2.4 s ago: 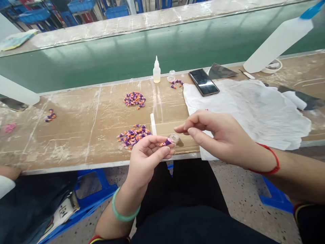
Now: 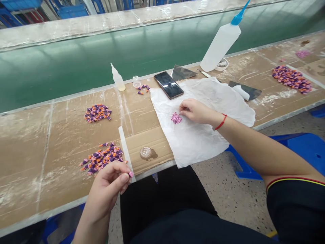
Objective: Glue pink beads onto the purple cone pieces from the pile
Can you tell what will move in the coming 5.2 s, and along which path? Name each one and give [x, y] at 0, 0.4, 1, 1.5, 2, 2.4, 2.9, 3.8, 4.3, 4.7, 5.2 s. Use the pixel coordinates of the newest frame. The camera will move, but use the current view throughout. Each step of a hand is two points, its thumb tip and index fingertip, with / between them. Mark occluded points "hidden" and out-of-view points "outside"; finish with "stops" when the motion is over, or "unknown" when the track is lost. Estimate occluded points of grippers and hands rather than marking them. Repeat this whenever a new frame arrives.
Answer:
purple cone piece: [130, 174] [146, 167] [150, 165] [154, 163] [149, 163] [133, 167] [127, 174] [127, 180] [133, 178] [133, 176] [132, 174]
small pink bead: hidden hidden hidden [165, 161] [160, 161] hidden hidden [134, 175] [138, 176] [135, 175] [136, 171]
left hand: [130, 172]/[128, 175] [148, 165]/[146, 168] [167, 159]/[168, 163] [161, 162]/[163, 169] [157, 165]/[157, 171] [135, 169]/[131, 170] [129, 177]/[125, 177] [130, 186]/[125, 184] [136, 187]/[130, 183] [134, 184]/[130, 179] [142, 181]/[133, 175]
right hand: [181, 113]/[183, 114] [179, 122]/[181, 123] [172, 155]/[167, 170] [171, 159]/[174, 166] [166, 161]/[166, 167] [154, 154]/[161, 159] [148, 148]/[153, 150] [136, 177]/[142, 180] [140, 175]/[146, 179] [142, 173]/[145, 180] [147, 164]/[146, 169]

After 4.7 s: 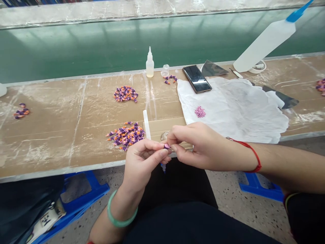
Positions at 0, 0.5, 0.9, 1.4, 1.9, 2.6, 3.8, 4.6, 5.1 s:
purple cone piece: [167, 146] [165, 145] [143, 136] hidden hidden hidden hidden hidden hidden
purple cone piece: hidden hidden hidden hidden hidden hidden [186, 148] [200, 147] [193, 142]
left hand: [172, 151]/[161, 150] [176, 152]/[165, 146] [145, 137]/[146, 134] [121, 102]/[120, 101] [124, 102]/[124, 98] [142, 122]/[137, 123] [187, 144]/[185, 135] [207, 140]/[201, 140] [195, 137]/[191, 143]
right hand: [175, 146]/[178, 152] [179, 140]/[178, 144] [191, 119]/[190, 123] [195, 115]/[194, 120] [199, 115]/[198, 120] [213, 113]/[210, 115] [209, 121]/[211, 126] [205, 135]/[206, 139] [197, 132]/[196, 136]

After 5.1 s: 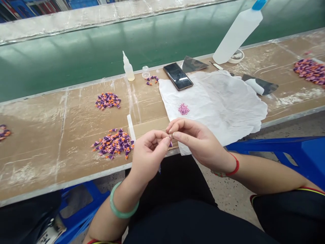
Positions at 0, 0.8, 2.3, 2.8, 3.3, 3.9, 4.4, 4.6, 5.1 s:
purple cone piece: [170, 144] hidden [133, 151] [132, 152] [133, 158] [136, 158] [137, 158] [137, 157] [138, 155]
left hand: [171, 139]/[169, 145] [169, 144]/[171, 150] [133, 149]/[132, 153] [134, 149]/[130, 154] [136, 161]/[131, 161] [138, 163]/[133, 162] [140, 164]/[133, 164] [140, 163]/[134, 161] [143, 160]/[137, 163]
right hand: [172, 134]/[172, 137] [176, 145]/[179, 147] [159, 134]/[161, 137] [157, 134]/[160, 138] [138, 153]/[148, 158] [140, 155]/[147, 161] [145, 156]/[152, 163] [146, 154]/[152, 163] [146, 153]/[146, 160]

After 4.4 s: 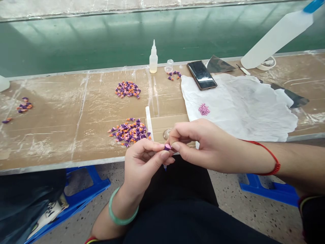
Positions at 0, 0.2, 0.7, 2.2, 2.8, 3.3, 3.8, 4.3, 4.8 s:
purple cone piece: hidden hidden hidden hidden hidden [151, 132] [188, 139] [202, 144] [203, 144]
left hand: [171, 153]/[165, 151] [172, 152]/[165, 149] [173, 150]/[168, 151] [137, 99]/[137, 93] [143, 117]/[137, 120] [151, 129]/[148, 132] [193, 131]/[191, 134] [212, 135]/[203, 122] [214, 135]/[203, 134]
right hand: [174, 146]/[182, 154] [175, 145]/[182, 154] [176, 143]/[175, 151] [211, 116]/[207, 120] [210, 105]/[208, 107] [208, 106]/[209, 109] [207, 108]/[209, 111] [207, 120]/[210, 122] [203, 135]/[209, 140]

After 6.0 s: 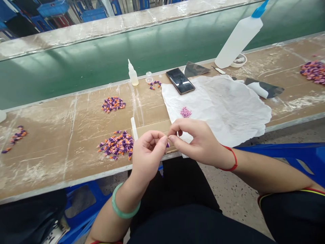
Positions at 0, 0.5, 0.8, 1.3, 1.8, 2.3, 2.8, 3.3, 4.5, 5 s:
purple cone piece: [168, 144] [164, 149] [162, 149] [137, 152] [135, 154] [135, 154] [136, 158] [139, 161] [139, 156] [124, 144]
small pink bead: hidden [168, 142] [165, 142] hidden hidden hidden [145, 155] [145, 158] [142, 153] hidden
left hand: [170, 136]/[166, 143] [171, 142]/[165, 148] [169, 141]/[162, 148] [137, 150]/[136, 153] [139, 157]/[135, 155] [140, 156]/[134, 155] [140, 161]/[134, 161] [142, 166]/[135, 164] [144, 161]/[140, 156] [126, 146]/[127, 144]
right hand: [172, 137]/[174, 143] [170, 141]/[175, 148] [169, 142]/[175, 148] [162, 137]/[166, 136] [157, 137]/[163, 138] [156, 138]/[162, 138] [146, 155]/[151, 159] [147, 158]/[153, 163] [151, 153]/[152, 159] [171, 125]/[169, 133]

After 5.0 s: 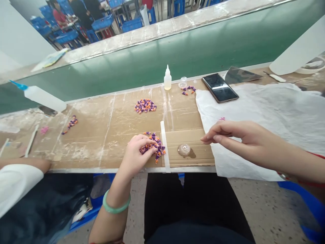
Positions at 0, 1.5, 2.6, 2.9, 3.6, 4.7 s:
purple cone piece: hidden hidden [223, 173] [222, 172] [209, 165] [175, 156]
small pink bead: hidden hidden [228, 148] [223, 150] [214, 154] hidden
left hand: [156, 147]/[157, 146] [156, 133]/[151, 127] [235, 167]/[227, 150] [235, 164]/[224, 158] [214, 158]/[210, 164] [179, 161]/[175, 158]
right hand: [212, 135]/[206, 143] [231, 121]/[229, 124] [228, 148]/[231, 146] [227, 154]/[229, 159] [219, 154]/[224, 161] [190, 143]/[195, 147]

